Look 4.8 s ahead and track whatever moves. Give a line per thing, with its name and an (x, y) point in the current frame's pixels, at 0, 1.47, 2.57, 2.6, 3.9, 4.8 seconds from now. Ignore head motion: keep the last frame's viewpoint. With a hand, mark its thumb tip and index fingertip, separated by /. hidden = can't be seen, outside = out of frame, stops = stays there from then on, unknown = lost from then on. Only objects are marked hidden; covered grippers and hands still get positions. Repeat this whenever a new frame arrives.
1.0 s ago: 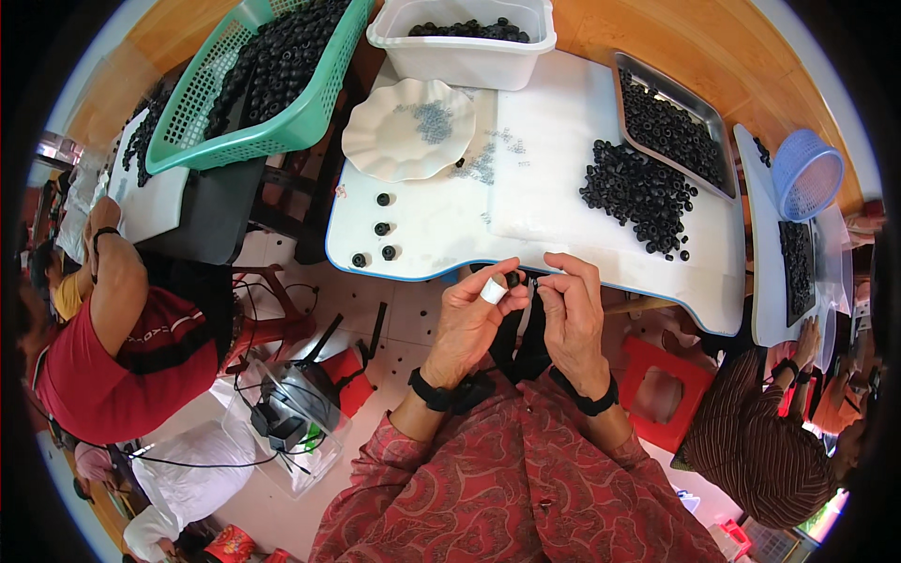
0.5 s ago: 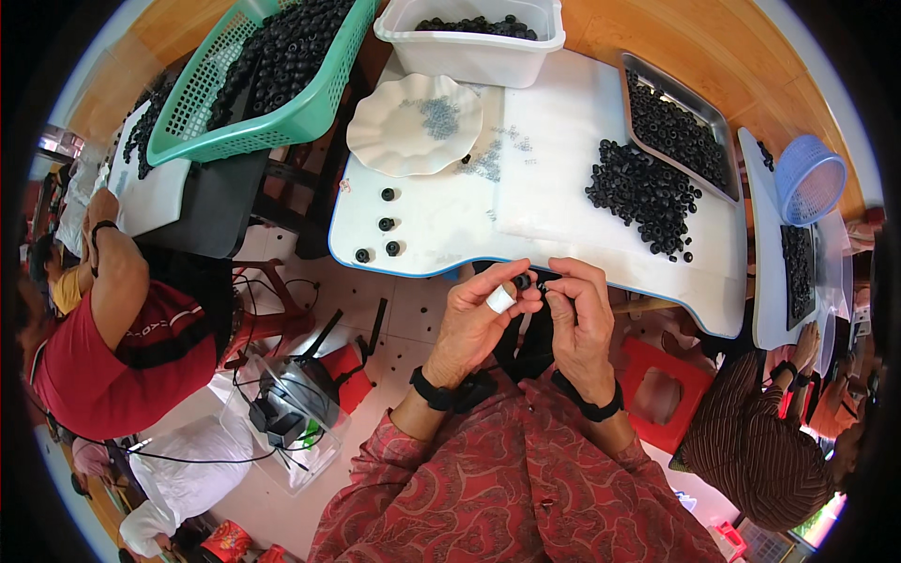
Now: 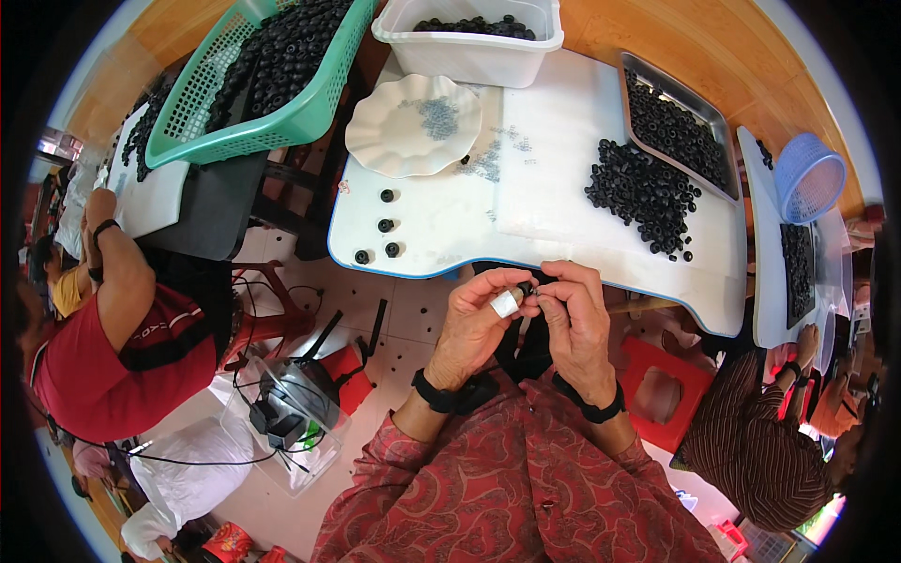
round black plastic wheel: (524, 289) (522, 294) (533, 286) (535, 286) (551, 284) (558, 285)
small black plastic insert: (535, 291) (568, 264) (564, 280) stops
left hand: (513, 295)/(524, 273) (509, 297)/(524, 276) (521, 289)/(536, 270) (523, 289)/(537, 270) (537, 285)/(554, 269) (545, 288)/(557, 267)
right hand: (544, 296)/(547, 291) (595, 284)/(594, 275) (569, 286)/(566, 264) (569, 287)/(566, 264) (572, 287)/(571, 275) (569, 291)/(570, 279)

